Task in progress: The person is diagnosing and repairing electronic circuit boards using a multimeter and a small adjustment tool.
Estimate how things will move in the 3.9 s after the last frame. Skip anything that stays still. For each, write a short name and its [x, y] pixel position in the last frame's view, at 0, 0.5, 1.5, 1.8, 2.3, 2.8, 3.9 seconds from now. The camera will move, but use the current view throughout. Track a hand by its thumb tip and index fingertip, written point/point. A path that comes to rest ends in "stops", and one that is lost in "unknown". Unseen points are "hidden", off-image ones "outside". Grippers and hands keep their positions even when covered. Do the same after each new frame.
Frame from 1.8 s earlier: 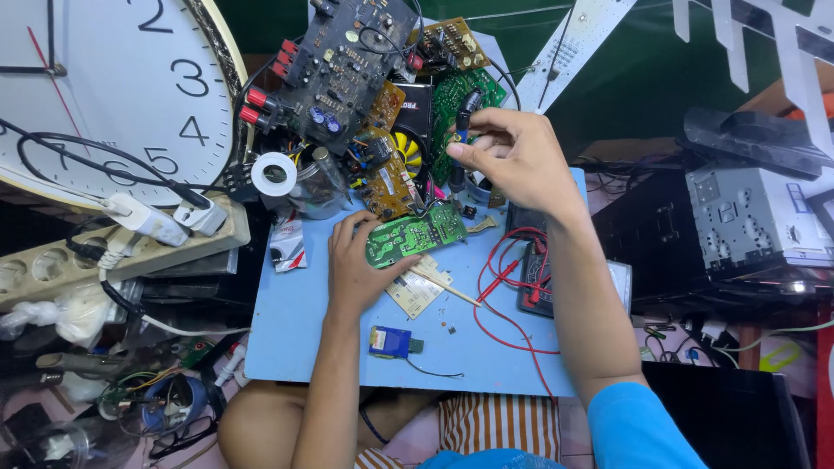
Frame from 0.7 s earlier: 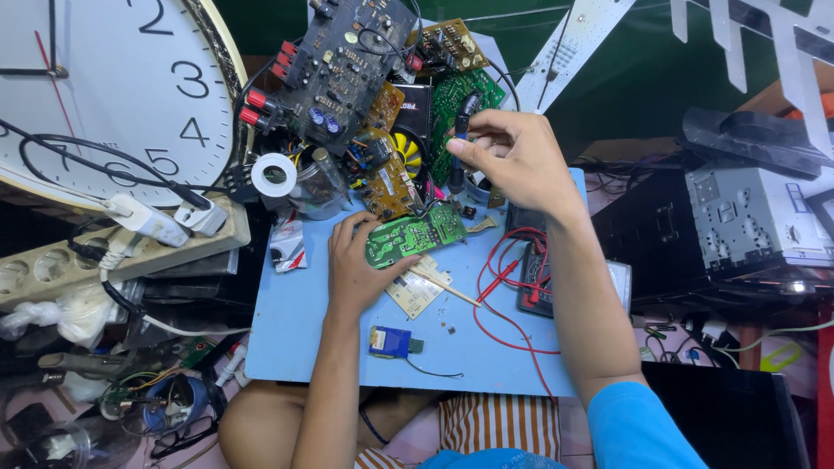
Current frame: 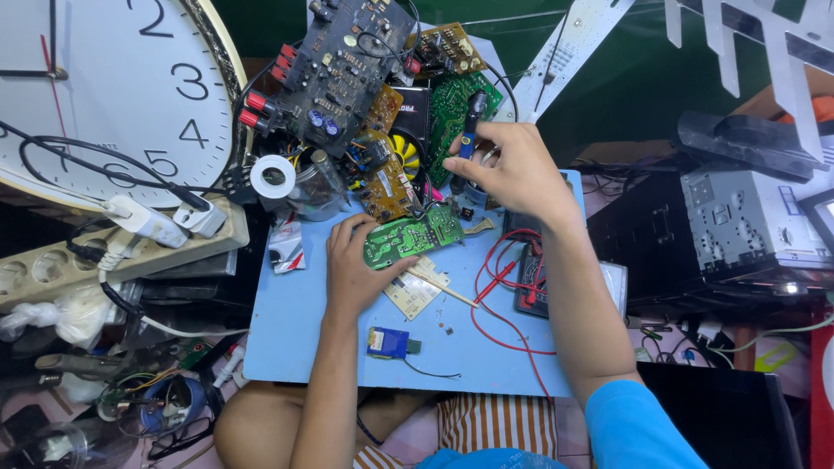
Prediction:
right hand: [453, 165]/[460, 157] [456, 167]/[468, 156] [452, 177]/[471, 166] [454, 177]/[472, 165] [453, 176]/[471, 166] [451, 178]/[458, 164] [456, 187]/[456, 172]

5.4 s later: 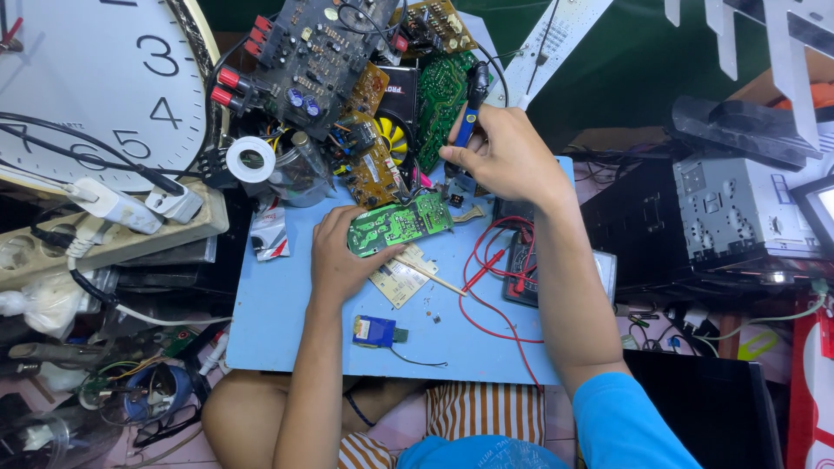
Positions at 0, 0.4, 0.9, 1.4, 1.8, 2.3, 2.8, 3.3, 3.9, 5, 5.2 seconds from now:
blue-handled soldering iron: [465, 129] [465, 128] [466, 131] [463, 138] [465, 125] [451, 117] [452, 119] [461, 124] [464, 129] [450, 122] [450, 122]
right hand: [444, 151]/[451, 145] [447, 151]/[452, 145] [446, 155]/[451, 146] [451, 162]/[457, 151] [449, 147]/[453, 136] [438, 134]/[448, 140] [442, 128]/[448, 136] [450, 132]/[453, 141] [446, 131]/[456, 138] [436, 126]/[448, 140] [431, 130]/[448, 144]

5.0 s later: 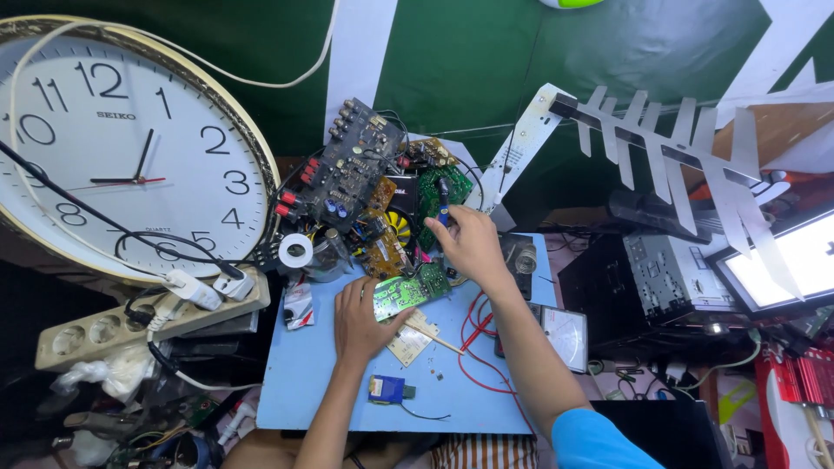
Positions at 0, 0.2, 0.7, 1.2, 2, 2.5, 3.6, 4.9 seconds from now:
blue-handled soldering iron: [443, 218] [443, 218] [447, 222] [455, 215] [456, 220] [454, 217] [452, 223] [456, 228]
right hand: [433, 222]/[442, 230] [429, 225]/[442, 234] [435, 228]/[446, 234] [444, 230]/[448, 224] [451, 234]/[454, 227] [446, 233]/[449, 226] [437, 229]/[450, 234] [445, 234]/[452, 236]

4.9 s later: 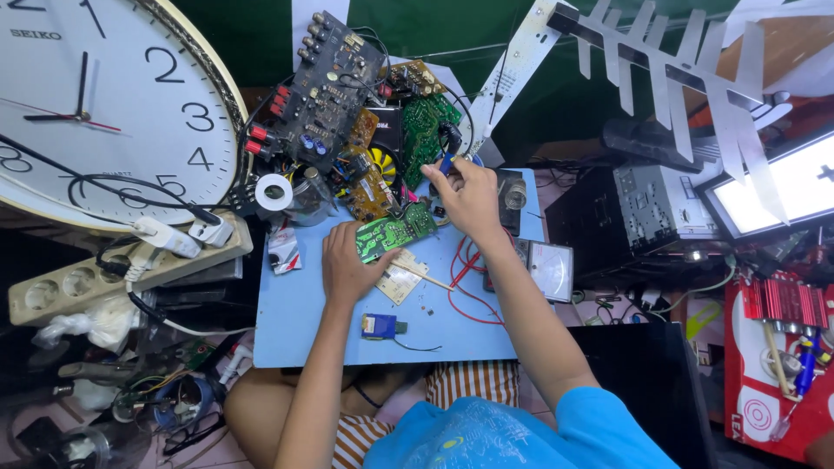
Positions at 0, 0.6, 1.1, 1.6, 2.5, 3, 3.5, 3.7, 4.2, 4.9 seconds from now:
right hand: [434, 169]/[441, 172] [434, 173]/[447, 181] [425, 161]/[429, 163] [434, 154]/[442, 163] [437, 170]/[440, 165] [444, 164]/[445, 166] [445, 165]/[447, 166] [446, 167]/[448, 166] [456, 165]/[457, 165] [446, 167]/[447, 167]

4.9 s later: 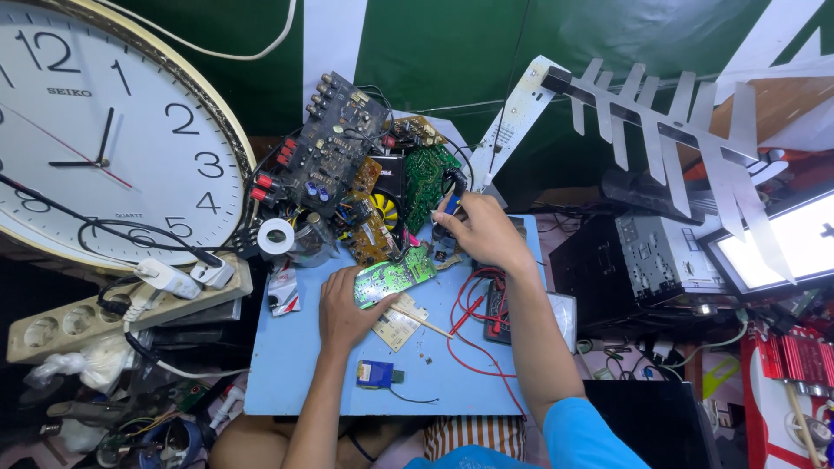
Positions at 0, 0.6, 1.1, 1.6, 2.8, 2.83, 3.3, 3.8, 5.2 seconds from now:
blue-handled soldering iron: [451, 206] [450, 204] [445, 204] [447, 208] [433, 204] [434, 204] [436, 201] [435, 201] [440, 195]
right hand: [443, 217]/[444, 216] [446, 215]/[445, 215] [432, 212]/[434, 214] [431, 216]/[432, 214] [421, 212]/[426, 213] [422, 211]/[426, 213] [424, 207]/[428, 211] [423, 208]/[428, 212] [426, 201]/[429, 204]

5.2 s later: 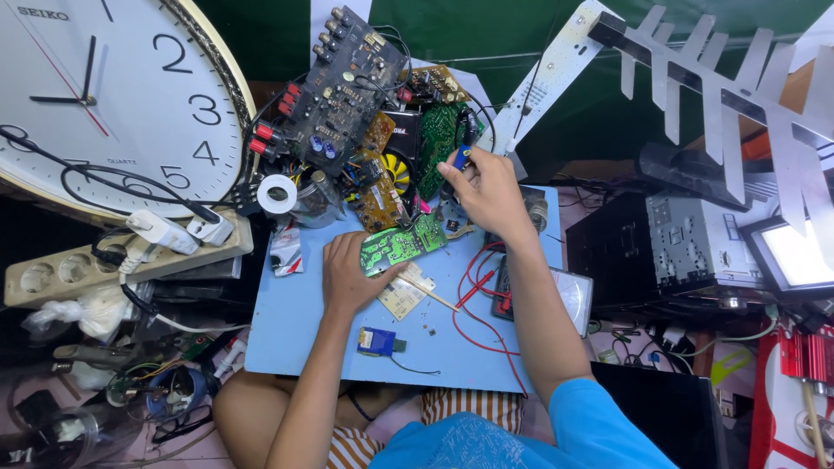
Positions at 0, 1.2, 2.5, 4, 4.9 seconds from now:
right hand: [444, 165]/[447, 169] [445, 166]/[448, 173] [442, 169]/[445, 174] [442, 170]/[445, 174] [442, 183]/[446, 184]

